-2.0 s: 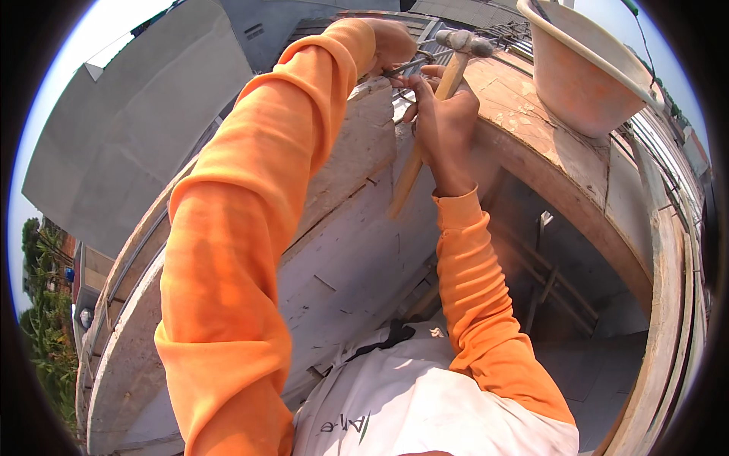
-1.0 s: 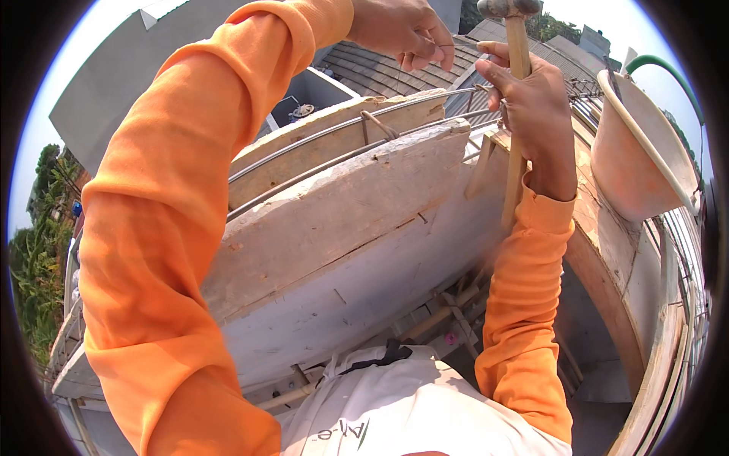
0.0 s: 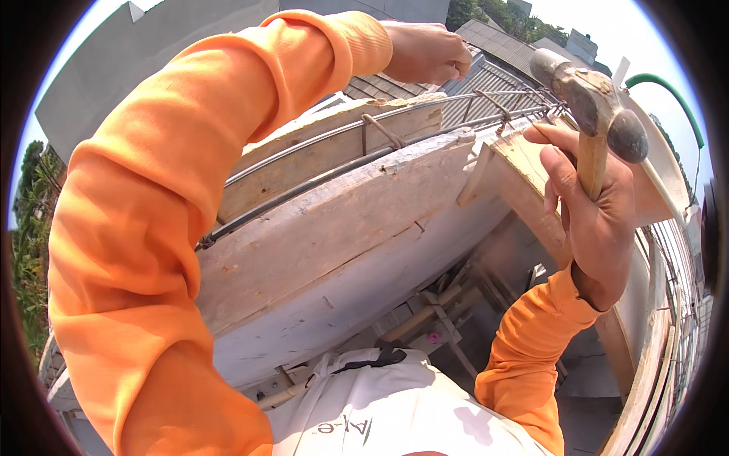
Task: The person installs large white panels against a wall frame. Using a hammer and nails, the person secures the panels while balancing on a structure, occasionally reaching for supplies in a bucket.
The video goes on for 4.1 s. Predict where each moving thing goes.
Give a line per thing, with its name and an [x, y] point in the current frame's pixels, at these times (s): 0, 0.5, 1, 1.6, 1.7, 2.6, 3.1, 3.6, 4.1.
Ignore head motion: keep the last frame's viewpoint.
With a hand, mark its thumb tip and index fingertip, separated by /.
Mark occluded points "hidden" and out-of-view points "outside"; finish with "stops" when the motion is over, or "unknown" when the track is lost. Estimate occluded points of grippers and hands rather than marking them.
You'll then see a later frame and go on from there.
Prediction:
ball-peen hammer with wooden handle: [591, 165] hidden hidden hidden hidden [641, 103] [599, 116] [622, 129] [637, 186]
thin metal tie wire: hidden hidden hidden [608, 159] [631, 129] [557, 266] [554, 197] [565, 215] [512, 315]
left hand: [452, 70]/[452, 76] [369, 76]/[367, 86] [388, 71]/[377, 96] [382, 68]/[374, 95] [386, 68]/[377, 95] [375, 101]/[372, 110] [388, 80]/[371, 104] [424, 88]/[384, 100] [384, 103]/[385, 103]
right hand: [546, 139]/[532, 127] outside outside [510, 1]/[496, 5] [512, 4]/[499, 8] [592, 66]/[560, 77] [500, 3]/[484, 26] [563, 34]/[540, 45] [585, 164]/[558, 159]

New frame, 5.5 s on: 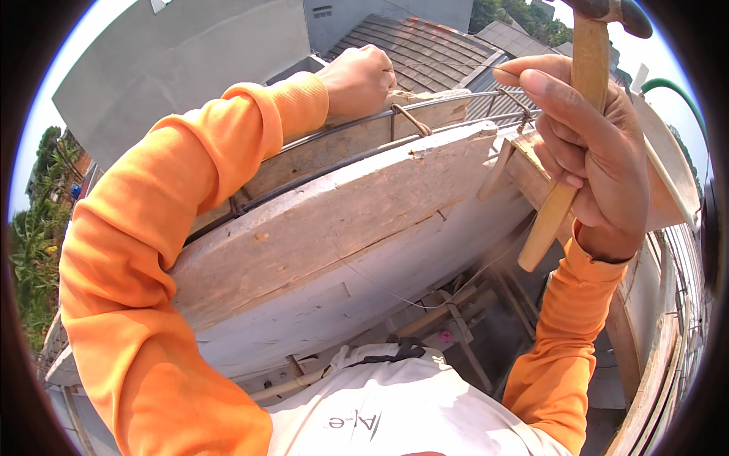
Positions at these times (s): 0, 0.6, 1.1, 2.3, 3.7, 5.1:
ball-peen hammer with wooden handle: [588, 108] [618, 137] [614, 169] [540, 248] [515, 253] [502, 261]
thin metal tie wire: [484, 268] [507, 284] [507, 297] [468, 190] [409, 135] [437, 192]
left hand: [390, 79]/[383, 89] [391, 93]/[381, 95] [395, 97]/[402, 90] [386, 97]/[387, 105] [506, 287]/[507, 170] [396, 66]/[375, 102]
right hand: [542, 73]/[509, 71] [571, 112]/[536, 108] [576, 161]/[546, 154] [498, 247]/[496, 228] [472, 236]/[479, 237] [469, 253]/[464, 238]

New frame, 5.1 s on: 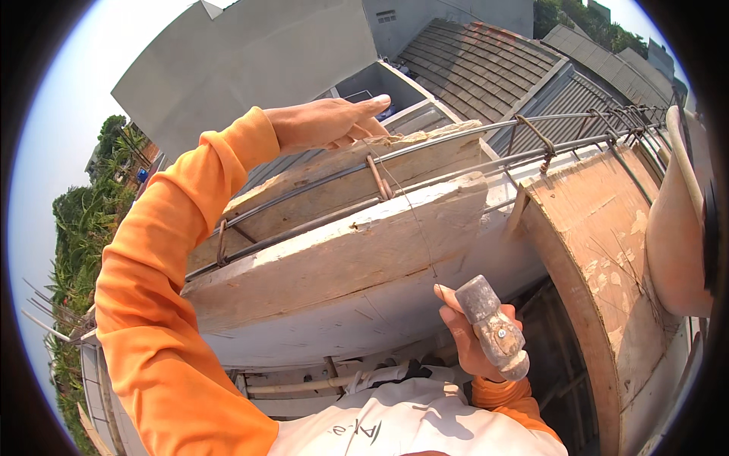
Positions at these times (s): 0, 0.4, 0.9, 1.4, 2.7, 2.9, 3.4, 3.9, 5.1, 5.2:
ball-peen hammer with wooden handle: [487, 333] [502, 319] [493, 319] [493, 325] [499, 328] [497, 336] [511, 316] [501, 336] [501, 326] [500, 321]
thin metal tie wire: [425, 249] [429, 235] [422, 238] [422, 240] [422, 240] [433, 248] [444, 227] [444, 229] [440, 236] [440, 234]
left hand: [386, 103]/[381, 139] [402, 113]/[392, 153] [394, 128]/[392, 150] [387, 132]/[385, 154] [367, 251]/[362, 137] [370, 244]/[366, 139] [398, 212]/[375, 132] [384, 148]/[389, 140] [377, 123]/[371, 125] [366, 128]/[361, 130]
right hand: [452, 317]/[448, 302] [464, 305]/[456, 286] [452, 304]/[445, 285] [450, 307]/[445, 289] [464, 316]/[453, 296] [462, 317]/[455, 295] [477, 299]/[463, 280] [471, 322]/[462, 294] [469, 313]/[453, 282] [468, 307]/[452, 278]

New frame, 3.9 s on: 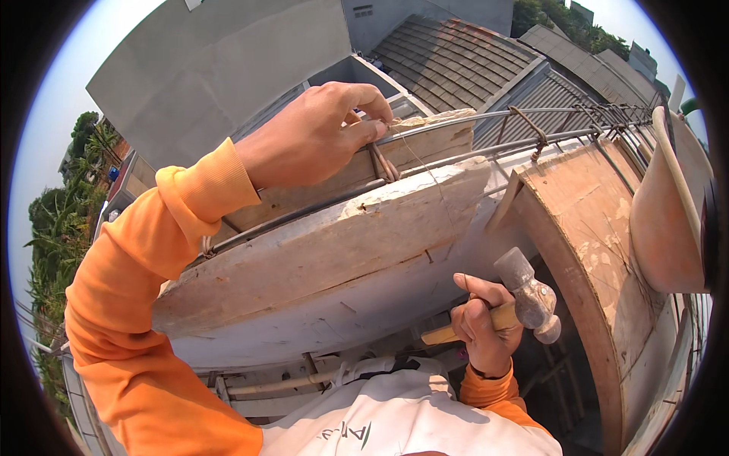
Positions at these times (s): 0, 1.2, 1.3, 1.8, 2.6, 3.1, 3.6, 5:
ball-peen hammer with wooden handle: [503, 316] [505, 305] [504, 300] [497, 320] [511, 323] [522, 341] [541, 326] [489, 301]
thin metal tie wire: [444, 211] [441, 218] [440, 217] [420, 237] [417, 242] [437, 249] [465, 235] [429, 226]
left hand: [383, 130]/[386, 123] [375, 106]/[367, 107] [362, 111]/[355, 113] [362, 131]/[359, 126] [357, 126]/[360, 114] [356, 132]/[361, 127] [375, 220]/[361, 130] [369, 224]/[360, 121]
right hand: [474, 303]/[462, 277] [473, 294]/[455, 264] [472, 288]/[454, 260] [466, 307]/[450, 285] [469, 314]/[449, 294] [476, 329]/[457, 302] [514, 312]/[492, 283] [463, 285]/[453, 274]

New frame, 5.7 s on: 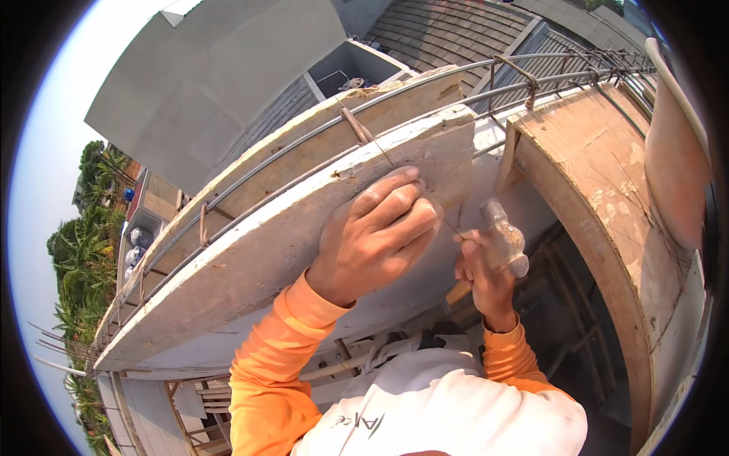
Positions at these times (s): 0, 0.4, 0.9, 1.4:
ball-peen hammer with wooden handle: [486, 262] [470, 242] [456, 246] [450, 257]
thin metal tie wire: [431, 204] [426, 190] [436, 176] [436, 171]
right hand: [468, 243]/[460, 235] [452, 226]/[447, 222] [447, 219]/[442, 215] [435, 233]/[446, 221]

